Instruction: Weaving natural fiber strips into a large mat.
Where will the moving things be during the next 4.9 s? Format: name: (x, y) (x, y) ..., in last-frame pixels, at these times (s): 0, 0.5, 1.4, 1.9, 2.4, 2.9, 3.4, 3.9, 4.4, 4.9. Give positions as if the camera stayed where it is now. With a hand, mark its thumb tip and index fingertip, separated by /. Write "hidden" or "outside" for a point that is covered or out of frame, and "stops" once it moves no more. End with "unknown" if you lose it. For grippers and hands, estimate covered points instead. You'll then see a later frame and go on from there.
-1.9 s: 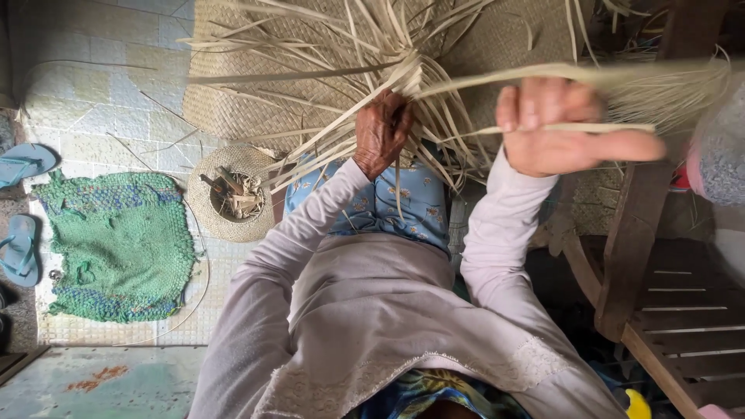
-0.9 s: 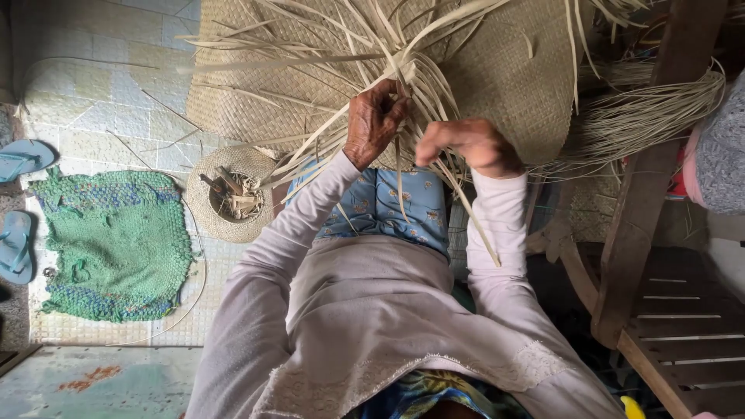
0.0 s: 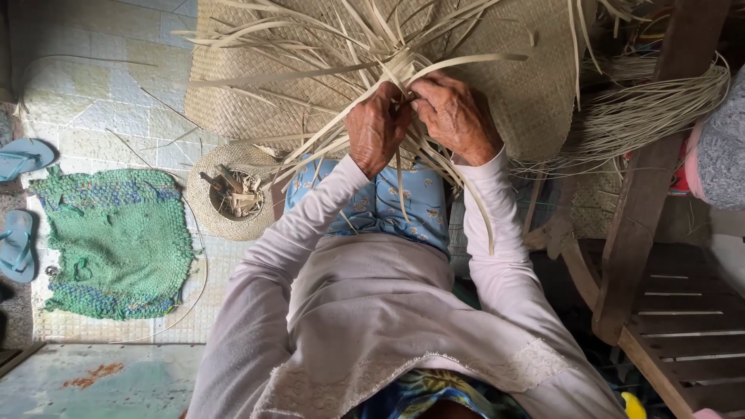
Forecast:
left hand: (404, 104)/(395, 101) (414, 110)/(405, 110) (407, 100)/(399, 117) (417, 90)/(391, 122) (394, 94)/(385, 113) (396, 96)/(390, 107) (393, 105)/(392, 107) (394, 105)/(397, 106) (404, 105)/(404, 110) (407, 113)/(407, 112)
right hand: (419, 102)/(409, 92) (416, 108)/(426, 98) (403, 115)/(425, 107) (506, 132)/(490, 126) (421, 104)/(415, 99) (400, 91)/(396, 85) (398, 90)/(405, 92) (402, 121)/(411, 120) (418, 117)/(425, 123) (412, 101)/(418, 110)

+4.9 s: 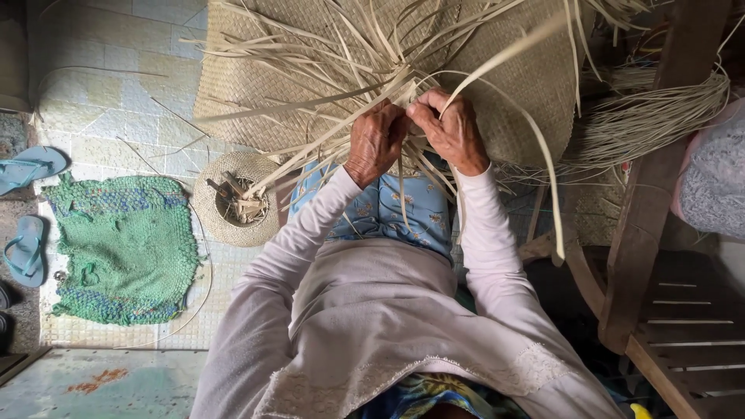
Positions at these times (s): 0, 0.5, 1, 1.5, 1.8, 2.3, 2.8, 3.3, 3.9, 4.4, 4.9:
woven straw piece with loose fiber strips: (403, 84) (408, 86) (411, 88) (412, 93) (414, 95) (408, 95) (405, 89) (412, 90) (418, 92) (411, 99) (406, 96)
left hand: (407, 119)/(407, 118) (400, 123)/(408, 118) (412, 114)/(408, 125) (413, 117)/(405, 123) (416, 119)/(409, 126) (407, 120)/(410, 130) (410, 118)/(402, 119) (414, 125)/(403, 116) (411, 131)/(397, 108) (423, 116)/(409, 141) (416, 113)/(405, 129)
right hand: (412, 106)/(418, 115) (414, 110)/(420, 96) (422, 124)/(425, 123) (435, 131)/(443, 137) (430, 125)/(430, 131) (695, 180)/(641, 105) (417, 116)/(415, 101) (421, 116)/(425, 113) (423, 126)/(442, 127) (474, 141)/(487, 97) (430, 135)/(425, 119)

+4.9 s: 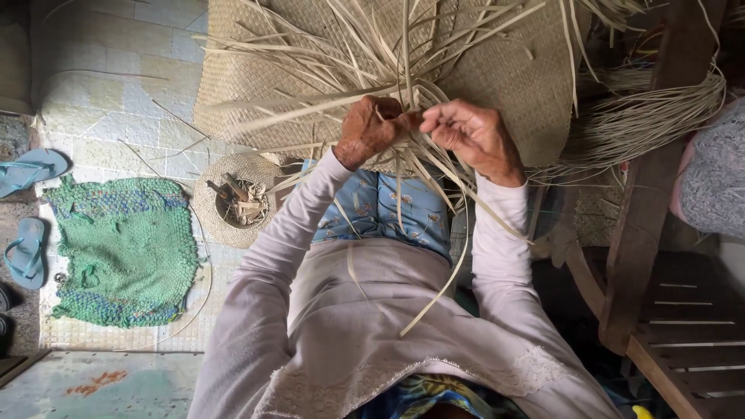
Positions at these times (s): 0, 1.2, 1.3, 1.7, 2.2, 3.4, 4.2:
left hand: (416, 112)/(405, 128) (396, 125)/(399, 126) (396, 126)/(398, 126) (401, 132)/(401, 133) (405, 133)/(403, 133) (406, 128)/(400, 133) (402, 140)/(397, 143)
right hand: (430, 133)/(425, 117) (414, 142)/(415, 143) (414, 143)/(416, 146) (408, 123)/(414, 140) (412, 128)/(415, 123) (428, 133)/(440, 150) (419, 115)/(423, 107)

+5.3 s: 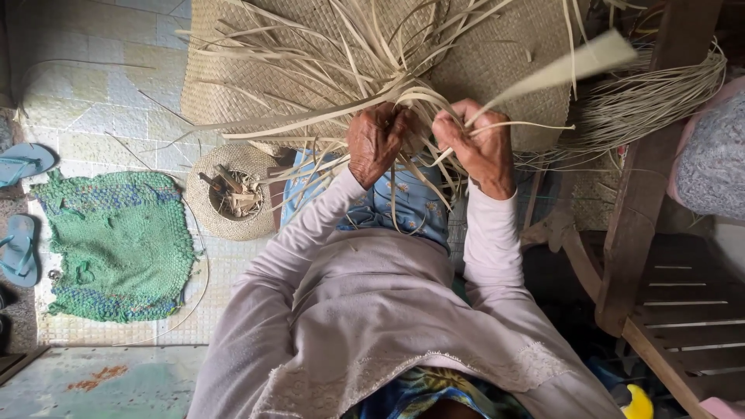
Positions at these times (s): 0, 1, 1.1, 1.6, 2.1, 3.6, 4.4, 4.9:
woven straw piece with loose fiber strips: (405, 93) (397, 100) (397, 99) (395, 98) (400, 114) (381, 53) (361, 54) (371, 26)
left hand: (405, 113)/(402, 123) (405, 125)/(400, 134) (398, 124)/(396, 133) (401, 115)/(392, 120) (401, 140)/(394, 132) (376, 83)/(393, 85) (368, 70)/(367, 77) (374, 42)/(380, 49)
right hand: (436, 125)/(439, 127) (602, 157)/(548, 130) (741, 192)/(690, 171) (407, 129)/(407, 114) (411, 139)/(414, 134) (384, 124)/(446, 65) (401, 104)/(394, 115) (433, 88)/(428, 82)

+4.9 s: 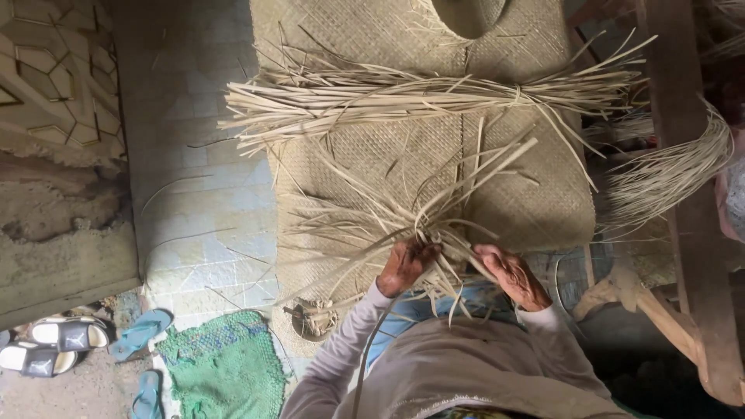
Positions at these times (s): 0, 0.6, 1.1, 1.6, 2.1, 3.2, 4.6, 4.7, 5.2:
woven straw piece with loose fiber strips: (424, 226) (452, 230) (449, 231) (450, 236) (452, 239) (461, 242) (474, 253) (475, 252) (469, 247)
left hand: (432, 244)/(436, 246) (448, 245)/(445, 249) (441, 254)/(440, 245) (446, 251)/(445, 249) (455, 262)/(455, 262) (463, 262)/(462, 256) (472, 268)/(472, 267) stops
right hand: (482, 258)/(474, 247) (478, 272)/(496, 235) (491, 268)/(495, 237) (510, 268)/(502, 256) (463, 263)/(460, 257) (472, 256)/(471, 256) (493, 275)/(490, 283) (489, 269)/(487, 278) (475, 261)/(474, 251)

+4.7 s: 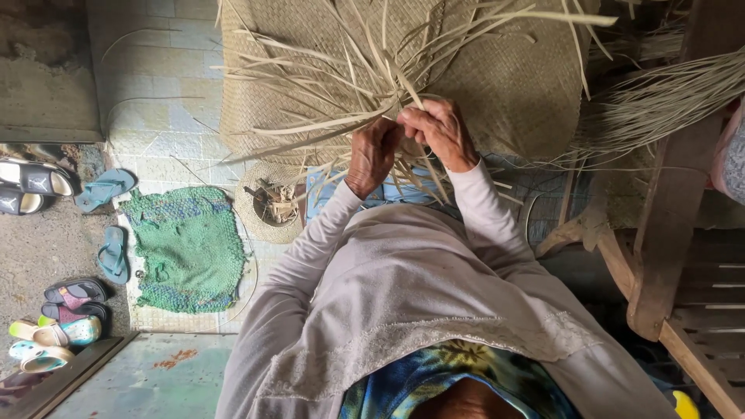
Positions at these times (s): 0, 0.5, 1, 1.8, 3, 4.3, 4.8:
woven straw piece with loose fiber strips: (398, 100) (395, 97) (398, 101) (399, 105) (395, 106) (396, 109) (392, 115)
left hand: (399, 129)/(399, 130) (395, 126)/(397, 126) (400, 123)/(397, 129) (400, 124)/(392, 135) (396, 124)/(388, 136) (399, 132)/(396, 140) (397, 138)/(395, 148)
right hand: (401, 112)/(401, 127) (394, 108)/(398, 99) (404, 141)/(408, 142) (407, 142)/(411, 144) (404, 142)/(408, 138) (412, 124)/(419, 144) (717, 137)/(643, 104)

